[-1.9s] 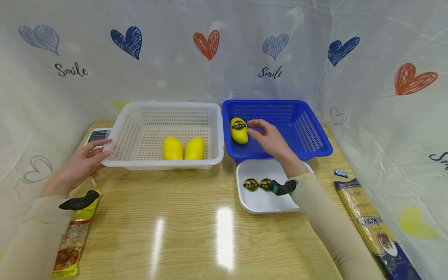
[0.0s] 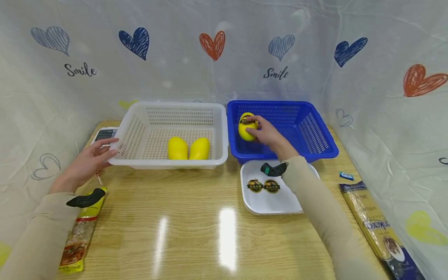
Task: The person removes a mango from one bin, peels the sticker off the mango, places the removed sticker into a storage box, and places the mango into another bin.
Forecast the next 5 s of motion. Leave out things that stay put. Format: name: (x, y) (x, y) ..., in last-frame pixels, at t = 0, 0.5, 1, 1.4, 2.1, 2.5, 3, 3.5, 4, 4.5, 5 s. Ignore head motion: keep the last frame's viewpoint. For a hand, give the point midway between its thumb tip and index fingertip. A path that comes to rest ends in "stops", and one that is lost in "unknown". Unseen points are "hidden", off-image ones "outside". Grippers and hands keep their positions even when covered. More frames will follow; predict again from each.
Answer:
yellow mango: (248, 128) (242, 157) (216, 218) (210, 207) (209, 199) (209, 199) (206, 199) stops
round black and gold sticker: (247, 120) (243, 152) (215, 211) (208, 201) (208, 194) (209, 194) (206, 192) (203, 192) (206, 192) (231, 173) (281, 178)
left hand: (114, 145) (115, 146) (115, 145) (115, 145) (105, 137) (172, 179) (200, 195) (202, 194) stops
right hand: (245, 125) (244, 160) (216, 220) (208, 209) (209, 198) (218, 186) (210, 188) (207, 190) (207, 189) (231, 172) (280, 176)

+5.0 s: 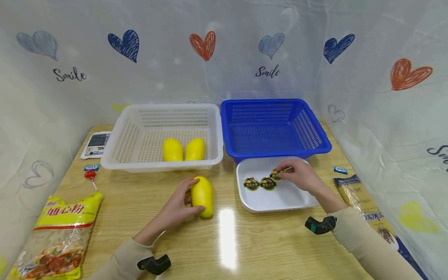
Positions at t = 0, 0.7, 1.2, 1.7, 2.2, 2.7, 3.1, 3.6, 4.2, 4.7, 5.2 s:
yellow mango: (202, 197) (202, 197) (202, 197) (203, 197) (210, 200) (212, 204) (208, 206) (208, 208) (198, 172) (196, 139) (184, 146)
round black and gold sticker: (277, 175) (284, 182) stops
left hand: (200, 195) (200, 194) (201, 194) (201, 194) (208, 195) (201, 192) (144, 155) (111, 144) (111, 149) stops
right hand: (275, 173) (282, 181) (283, 182) (280, 181) (244, 185) (212, 195) (201, 200) (201, 204) (192, 164) (189, 130) (176, 137)

